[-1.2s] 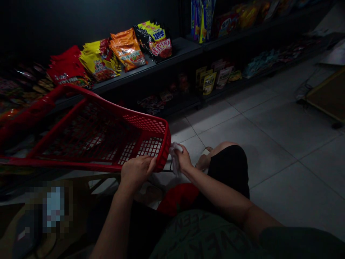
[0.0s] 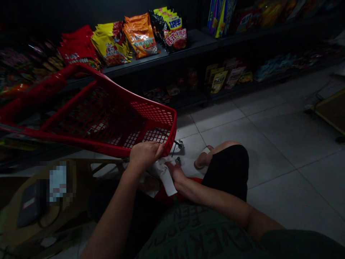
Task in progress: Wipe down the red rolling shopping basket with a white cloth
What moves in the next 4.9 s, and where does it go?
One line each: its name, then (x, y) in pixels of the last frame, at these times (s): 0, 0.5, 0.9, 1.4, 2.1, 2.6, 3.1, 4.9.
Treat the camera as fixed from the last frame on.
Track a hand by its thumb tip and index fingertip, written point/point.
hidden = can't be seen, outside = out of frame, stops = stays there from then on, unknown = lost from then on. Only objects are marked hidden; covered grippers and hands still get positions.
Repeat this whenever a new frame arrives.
red plastic shopping cart: (111, 119) (109, 117) (108, 117) (111, 118) (116, 118) (119, 126) hidden (142, 104)
white cloth: (168, 171) (165, 175) (165, 175) (169, 164) (175, 157) (182, 168) (186, 179) (171, 159)
left hand: (162, 144)/(157, 150) (164, 143)/(158, 149) (163, 144)/(158, 148) (164, 148)/(162, 147) (164, 162)/(166, 157) (167, 177)/(171, 168) unknown

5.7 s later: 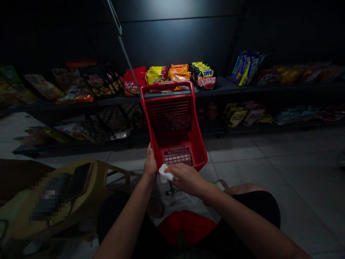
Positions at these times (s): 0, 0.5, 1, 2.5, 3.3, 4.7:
red plastic shopping cart: (172, 129) (174, 136) (171, 144) (170, 156) stops
white cloth: (165, 176) (158, 163) (150, 165) (155, 165) (149, 151) (148, 146)
left hand: (150, 148)/(152, 142) (150, 158)/(146, 151) (141, 160)/(142, 154) (144, 155)/(138, 144) stops
right hand: (172, 182)/(165, 174) (157, 158)/(153, 150) (151, 170)/(147, 161) (152, 165)/(149, 158) (149, 155)/(145, 148) (146, 150)/(142, 145)

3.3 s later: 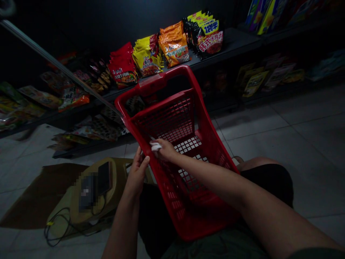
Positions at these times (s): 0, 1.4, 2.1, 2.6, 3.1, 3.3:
red plastic shopping cart: (178, 150) (181, 150) (185, 146) (187, 148) (181, 148) (181, 146)
white cloth: (156, 146) (154, 140) (164, 155) (177, 190) (183, 223) (181, 200)
left hand: (149, 156)/(141, 144) (149, 154)/(143, 142) (153, 153)/(147, 140) stops
right hand: (156, 150)/(151, 143) (153, 145)/(148, 141) (168, 166)/(163, 160) (177, 196)/(173, 188) (189, 226)/(180, 223) (187, 213)/(178, 210)

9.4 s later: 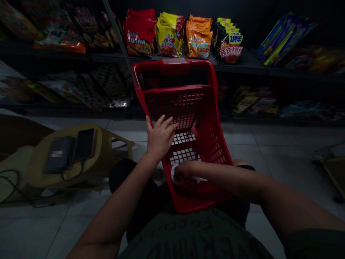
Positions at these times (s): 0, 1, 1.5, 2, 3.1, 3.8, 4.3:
red plastic shopping cart: (184, 134) (184, 128) (183, 126) (184, 124) (183, 136) (182, 139) (181, 142)
white cloth: (176, 175) (195, 153) (193, 175) (197, 176) (199, 173) (205, 119) (216, 111)
left hand: (174, 131)/(180, 124) (167, 124)/(174, 116) (165, 121)/(172, 115) (166, 121)/(171, 115) (162, 120)/(169, 115) (163, 119)/(170, 114) (160, 117)/(150, 97)
right hand: (182, 175)/(177, 175) (183, 164)/(183, 159) (194, 182)/(192, 183) (201, 183)/(200, 184) (203, 172)/(200, 174) (213, 129)/(209, 128) (224, 129)/(218, 125)

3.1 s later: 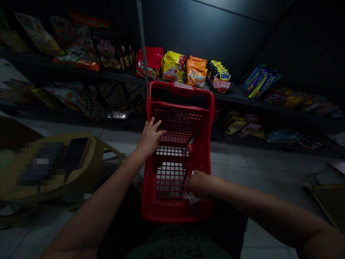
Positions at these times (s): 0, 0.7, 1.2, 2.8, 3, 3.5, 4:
red plastic shopping cart: (178, 153) (176, 156) (175, 159) (183, 157) (184, 157) (187, 158) (192, 157)
white cloth: (190, 193) (198, 138) (209, 132) hidden (174, 108) (183, 120) (196, 119)
left hand: (160, 135)/(166, 131) (160, 135)/(167, 130) (157, 132)/(151, 114) (162, 135)/(163, 121) (163, 135)/(164, 121) (167, 136)/(159, 117) (169, 140)/(163, 123)
right hand: (194, 192)/(191, 193) (205, 148)/(202, 147) (215, 149)/(210, 144) unknown

